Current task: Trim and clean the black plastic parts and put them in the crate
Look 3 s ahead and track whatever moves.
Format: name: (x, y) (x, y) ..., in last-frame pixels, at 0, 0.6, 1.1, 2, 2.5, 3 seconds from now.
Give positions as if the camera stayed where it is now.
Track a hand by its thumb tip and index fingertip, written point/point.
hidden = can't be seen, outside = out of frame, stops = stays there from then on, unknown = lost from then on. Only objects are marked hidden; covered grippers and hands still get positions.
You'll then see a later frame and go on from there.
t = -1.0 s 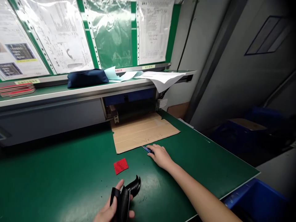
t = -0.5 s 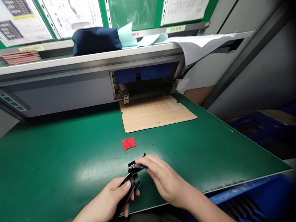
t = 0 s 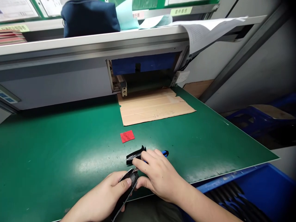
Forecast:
blue utility knife: (158, 157) (155, 156) (157, 156) (159, 157) (159, 162) (174, 144)
nested black plastic shells: (125, 190) (125, 188) (131, 187) (125, 187) (129, 189) (135, 188)
left hand: (132, 176)/(135, 190) (131, 175)/(134, 184) (134, 178)/(136, 191) (126, 170)/(129, 164) (131, 175)/(135, 166) (135, 179)/(136, 169)
right hand: (135, 187)/(134, 163) (131, 179)/(140, 172) (139, 180)/(145, 184) (133, 176)/(140, 166) (135, 179)/(142, 181) (165, 143)/(169, 146)

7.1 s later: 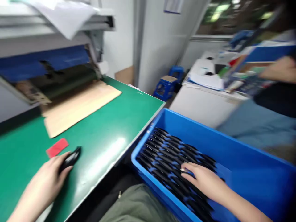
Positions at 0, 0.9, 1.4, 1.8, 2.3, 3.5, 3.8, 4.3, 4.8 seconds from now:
blue utility knife: (189, 173) (21, 187) (28, 186) (46, 183) (63, 179) (20, 213) (50, 182) (56, 184) (45, 190)
curved black plastic shell: hidden (47, 170) (47, 170) (47, 170) (47, 170) outside outside outside outside
right hand: (183, 172)/(182, 171) outside/(11, 220) outside/(23, 220) outside (55, 182)/(63, 184) outside/(29, 210) outside/(37, 213) outside/(46, 218) outside

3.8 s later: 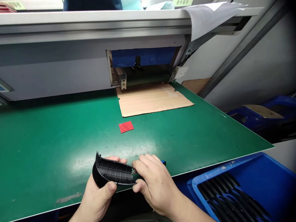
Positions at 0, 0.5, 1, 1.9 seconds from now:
blue utility knife: (162, 163) (166, 168) (163, 168) (156, 167)
right hand: (137, 188)/(134, 174) (136, 194)/(142, 185) (134, 192)/(142, 189) (153, 186)/(146, 177)

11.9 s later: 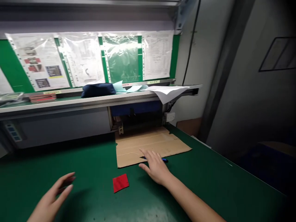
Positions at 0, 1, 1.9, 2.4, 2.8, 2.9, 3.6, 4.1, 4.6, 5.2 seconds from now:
blue utility knife: (162, 160) (163, 167) (162, 180) stops
red sanding pad: (121, 183) (121, 183) (121, 183) (121, 171) (116, 178) (112, 177) (107, 183) (103, 186) (106, 183) (108, 182)
black plastic sprue with four shells: hidden hidden (59, 180) (72, 186) (76, 192) (76, 193) (82, 203) stops
left hand: (83, 178)/(85, 170) (135, 131)/(136, 132) (67, 176)/(81, 166) (79, 180)/(92, 171) unknown
right hand: (140, 166)/(140, 152) (150, 175)/(151, 162) (128, 184)/(130, 177) (117, 167)/(114, 167) (111, 173)/(111, 171) (108, 177)/(110, 172) (104, 188)/(99, 180) (101, 192)/(95, 186) (101, 193)/(94, 187) (105, 186)/(100, 180)

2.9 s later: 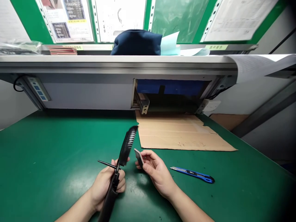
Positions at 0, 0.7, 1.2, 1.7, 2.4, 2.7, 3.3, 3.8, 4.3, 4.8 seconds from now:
red sanding pad: (139, 158) (134, 164) (130, 166) (134, 164) (135, 163) (140, 169) (147, 163) (138, 177) (136, 173) (140, 174)
black plastic sprue with four shells: (105, 167) (111, 178) (110, 177) (111, 178) (111, 177) (114, 178) (115, 181) (114, 183) (114, 181) (120, 205)
right hand: (144, 163)/(142, 156) (137, 172)/(131, 163) (133, 175)/(126, 167) (133, 176)/(126, 169) (137, 170)/(131, 162) (139, 168)/(136, 160) (140, 162)/(137, 159) (135, 174)/(128, 175) (133, 179)/(126, 180) (148, 175)/(144, 169)

